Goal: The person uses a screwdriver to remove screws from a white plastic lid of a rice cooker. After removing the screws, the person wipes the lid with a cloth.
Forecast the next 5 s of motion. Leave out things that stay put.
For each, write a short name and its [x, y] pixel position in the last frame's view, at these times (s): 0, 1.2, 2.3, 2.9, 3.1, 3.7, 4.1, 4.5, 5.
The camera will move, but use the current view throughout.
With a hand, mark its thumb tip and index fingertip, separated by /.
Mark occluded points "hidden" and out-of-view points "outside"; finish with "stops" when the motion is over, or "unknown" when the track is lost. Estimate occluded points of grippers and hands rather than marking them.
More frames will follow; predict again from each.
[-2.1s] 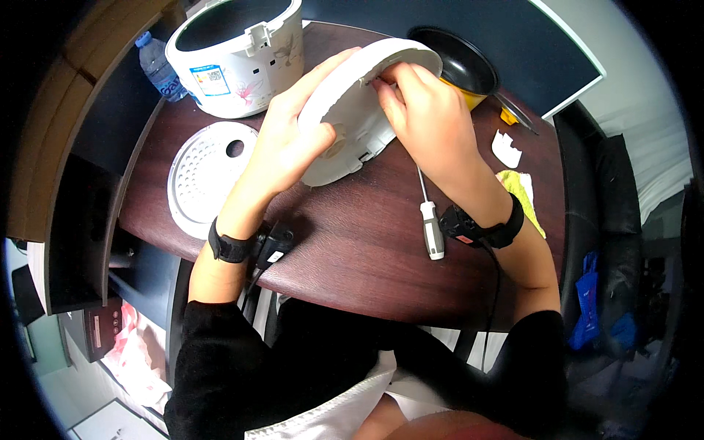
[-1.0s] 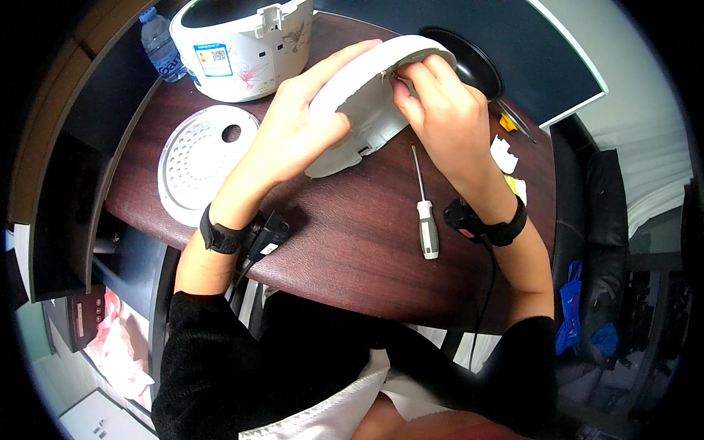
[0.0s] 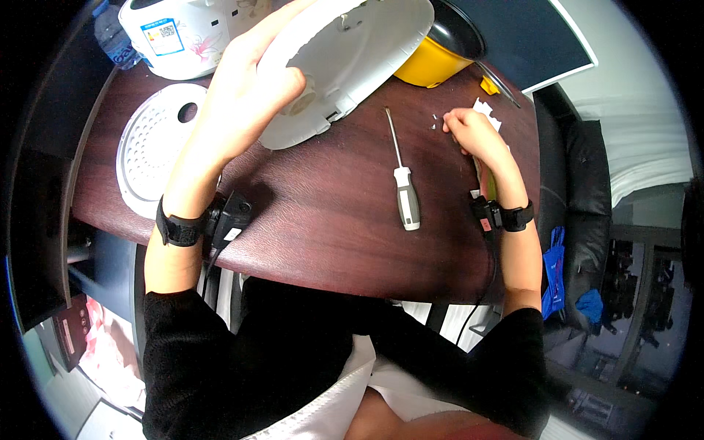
gray and white screwdriver: [404, 180] [413, 158] [399, 129] [398, 129] [398, 132] [412, 133] [405, 135] [411, 126] [442, 117]
left hand: [286, 76]/[298, 12] [293, 76]/[326, 1] [286, 74]/outside [291, 74]/[326, 0] [301, 79]/[318, 9] [308, 79]/[331, 3] [307, 92]/[331, 12] [298, 90]/[329, 5] [299, 89]/[337, 11]
right hand: [446, 113]/[448, 126] [425, 183]/[410, 183] [412, 156]/[394, 150] [403, 160]/[393, 152] [398, 162]/[393, 151] [423, 149]/[404, 152] [419, 143]/[392, 157] [410, 144]/[408, 138] [437, 140]/[453, 120]

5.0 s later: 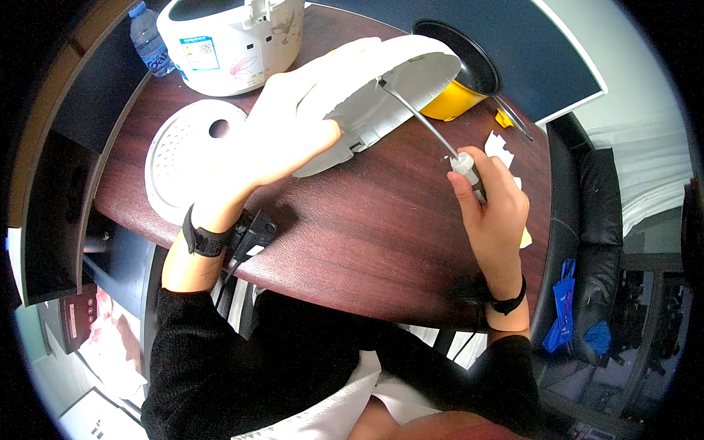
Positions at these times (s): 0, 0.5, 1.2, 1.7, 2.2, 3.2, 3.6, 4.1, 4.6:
gray and white screwdriver: [454, 155] [418, 178] [440, 154] [410, 173] [427, 170] [418, 180] [442, 154] [411, 181] [424, 169]
left hand: [330, 123]/[366, 52] [330, 123]/[364, 49] [335, 125]/[353, 57] [330, 126]/[361, 47] [327, 123]/[360, 45] [323, 127]/[353, 49] [324, 127]/[355, 50] [321, 124]/[348, 56] [321, 121]/[346, 52]
right hand: [450, 175]/[466, 156] [439, 176]/[401, 202] [436, 168]/[447, 162] [425, 173]/[402, 204] [441, 168]/[425, 199] [438, 170]/[413, 216] [434, 168]/[451, 167] [425, 174]/[402, 216] [437, 168]/[423, 201]

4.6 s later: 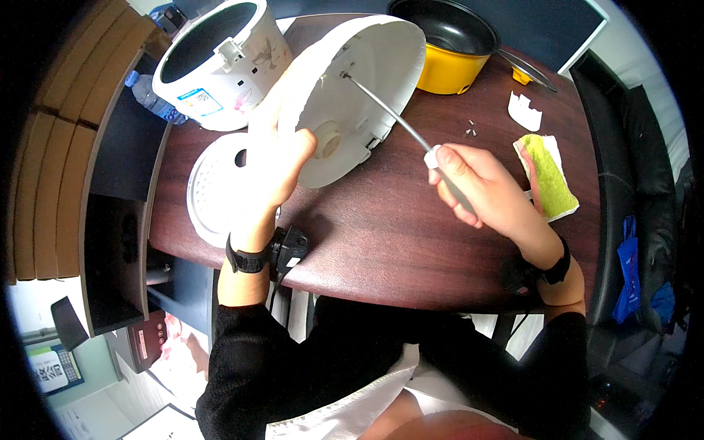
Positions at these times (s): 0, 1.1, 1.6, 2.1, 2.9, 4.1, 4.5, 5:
white plastic rice cooker lid: [350, 97] [351, 98] [352, 97] [351, 100] [342, 95] [331, 102] [330, 102] [340, 98]
gray and white screwdriver: [429, 152] [433, 159] [426, 161] [419, 166] [463, 163] [437, 191] stops
right hand: [440, 147]/[439, 185] [444, 152]/[439, 192] [440, 152]/[433, 197] [426, 164]/[426, 199] [459, 169]/[480, 175] [344, 75]/[352, 64] [346, 83]/[350, 66] [431, 110]/[438, 102]

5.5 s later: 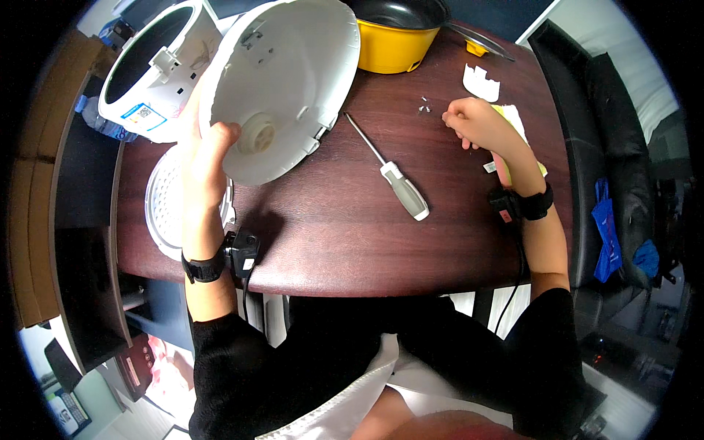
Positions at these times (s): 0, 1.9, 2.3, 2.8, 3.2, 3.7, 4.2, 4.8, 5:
white plastic rice cooker lid: [280, 90] [316, 150] [334, 160] [360, 193] [326, 159] [342, 136] [359, 130] [352, 125] [358, 128]
gray and white screwdriver: [392, 174] [392, 174] [392, 174] [392, 174] [391, 174] [441, 163] [464, 144] stops
white plastic lid handle: hidden [285, 122] [306, 129] [346, 158] [302, 136] [331, 111] [333, 107] [335, 102] [347, 104]
small metal screw: [444, 119] hidden hidden hidden [446, 76] stops
left hand: [229, 123]/[229, 68] [274, 217]/[292, 121] [294, 224]/[318, 132] [311, 251]/[358, 178] [295, 221]/[314, 135] [332, 173]/[342, 97] [353, 166]/[363, 94] [343, 161]/[344, 85] [348, 167]/[354, 93]
right hand: [447, 118]/[455, 127] [406, 83]/[418, 95] [424, 59]/[431, 72] [433, 83]/[440, 100] [416, 189]/[436, 183] [460, 192]/[474, 180] [397, 140]/[380, 155] [434, 153]/[429, 174] [476, 159]/[471, 182]

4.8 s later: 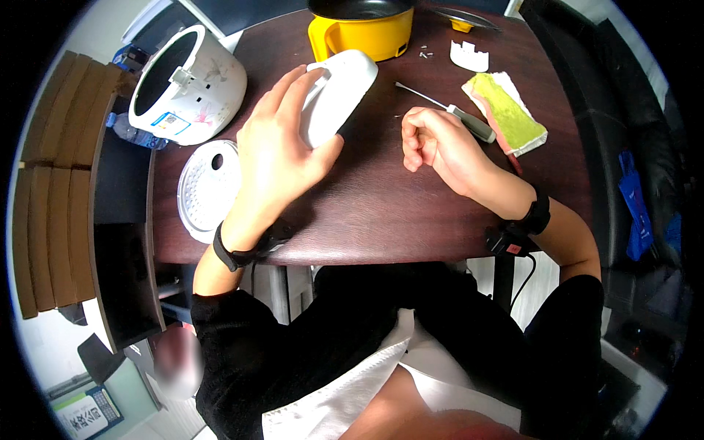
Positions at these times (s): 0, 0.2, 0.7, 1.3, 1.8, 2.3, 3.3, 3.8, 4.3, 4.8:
white plastic rice cooker lid: [330, 103] [336, 106] [344, 129] [345, 133] [340, 131] [342, 133] [348, 126] [351, 123] [351, 142] [354, 142]
white plastic lid handle: [312, 88] [324, 88] [363, 102] [369, 123] [357, 107] [349, 115] [359, 109] [362, 105] [347, 123] [335, 134]
left hand: [329, 134]/[317, 73] [334, 138]/[327, 78] [357, 166]/[371, 105] [370, 181]/[378, 125] [380, 108]/[350, 106] [391, 114]/[358, 126] [385, 107]/[360, 121] [385, 99]/[362, 123] [339, 136]/[343, 116] [320, 172]/[306, 122]
right hand: [412, 118]/[411, 137] [456, 118]/[455, 140] [626, 180]/[621, 189] [607, 172]/[600, 180] [581, 156]/[576, 172] [529, 135]/[529, 152] [407, 94]/[394, 100] [407, 85]/[392, 90] [368, 121]/[353, 96] [327, 153]/[334, 133]

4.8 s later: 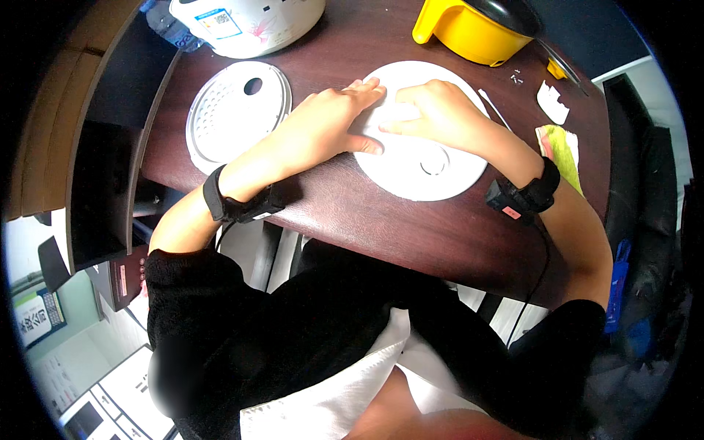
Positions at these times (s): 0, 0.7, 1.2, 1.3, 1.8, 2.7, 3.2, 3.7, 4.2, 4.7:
white plastic rice cooker lid: [419, 131] [421, 132] [413, 123] [406, 115] [399, 103] stops
yellow-green cloth: [561, 154] [561, 154] [561, 154] [561, 154] [561, 154] [576, 164] [481, 163] [529, 113] [511, 130] [489, 125]
white plastic lid handle: [405, 113] [475, 42] [579, 142] [574, 150] [546, 134] [492, 114] [428, 109] [408, 84] [399, 80] [405, 83]
left hand: [373, 145]/[380, 86] [372, 146]/[380, 89] [377, 172]/[402, 120] [367, 163]/[390, 111] [525, 150]/[517, 110] [445, 47]/[456, 59] [404, 2]/[412, 28] outside/[354, 5] outside/[338, 8] outside/[339, 15]
right hand: [389, 130]/[401, 111] [458, 25]/[458, 42] [618, 127]/[592, 121] [612, 137]/[590, 128] [578, 128]/[550, 101] [578, 167]/[584, 151] [491, 184]/[484, 150] [536, 119]/[540, 89] [521, 132]/[510, 109] [482, 137]/[488, 110]

